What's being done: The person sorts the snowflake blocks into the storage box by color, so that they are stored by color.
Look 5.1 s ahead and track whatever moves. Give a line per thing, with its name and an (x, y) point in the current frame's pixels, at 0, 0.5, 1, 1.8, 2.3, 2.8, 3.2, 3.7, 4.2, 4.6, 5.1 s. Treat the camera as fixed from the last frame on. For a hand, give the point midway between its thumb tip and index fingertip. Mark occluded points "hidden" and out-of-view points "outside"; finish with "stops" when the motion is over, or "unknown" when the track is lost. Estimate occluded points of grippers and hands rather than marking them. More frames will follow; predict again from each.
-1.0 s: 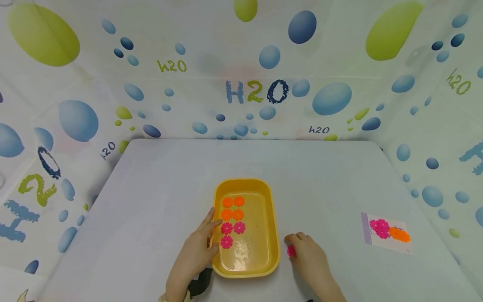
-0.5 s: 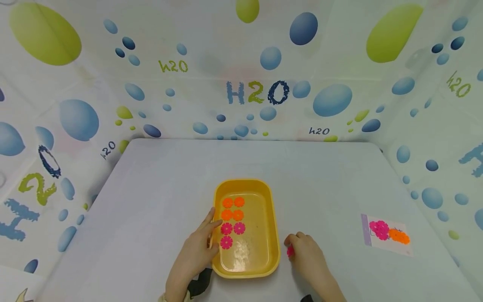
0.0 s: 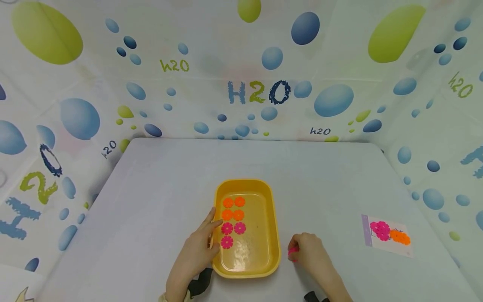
pink snowflake block: (293, 251) (294, 253) (295, 238) (282, 221) (265, 217) (255, 217) (250, 218) (244, 231) (241, 237) (241, 241) (241, 243)
right hand: (285, 255) (283, 255) (286, 232) (273, 213) (257, 211) (251, 212) (246, 213) (241, 224) (239, 228) (239, 232) (237, 234)

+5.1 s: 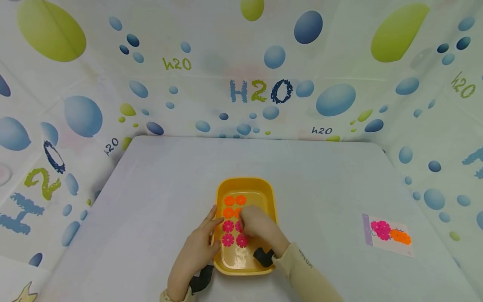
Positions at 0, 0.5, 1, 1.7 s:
right hand: (239, 232) (239, 228) (239, 229) (239, 221)

